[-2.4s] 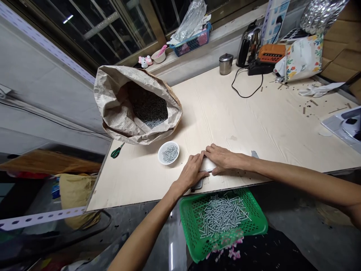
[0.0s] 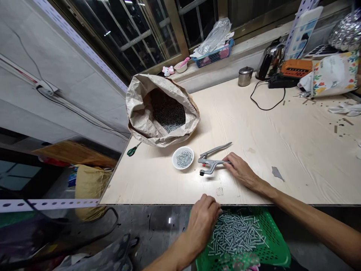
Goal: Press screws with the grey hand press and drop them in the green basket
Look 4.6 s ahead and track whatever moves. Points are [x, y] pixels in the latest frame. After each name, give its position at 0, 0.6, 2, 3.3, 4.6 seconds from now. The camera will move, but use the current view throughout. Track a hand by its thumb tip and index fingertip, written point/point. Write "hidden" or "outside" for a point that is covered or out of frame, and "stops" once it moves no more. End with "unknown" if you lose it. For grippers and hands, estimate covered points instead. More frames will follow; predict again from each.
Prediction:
grey hand press: [212, 164] [211, 170] [211, 170] [212, 177] [222, 178]
small silver screw: hidden hidden [199, 178] [206, 183] hidden
left hand: [215, 201]/[216, 202] [186, 158]/[188, 159] [200, 176]/[199, 177] [211, 183]/[205, 187] [228, 179]/[229, 167]
right hand: [225, 162]/[224, 165] [222, 169]/[222, 171] [221, 168]/[222, 170] [221, 177]/[221, 171] [232, 180]/[228, 168]

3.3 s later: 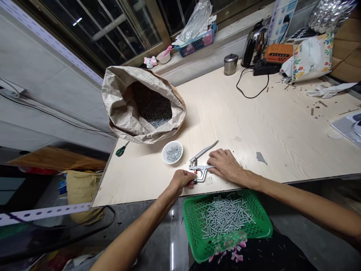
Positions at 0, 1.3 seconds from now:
grey hand press: [201, 169] [211, 169]
left hand: [200, 175]/[195, 179] [216, 169]/[217, 158]
right hand: [209, 168]/[209, 162] [220, 170]/[216, 159]

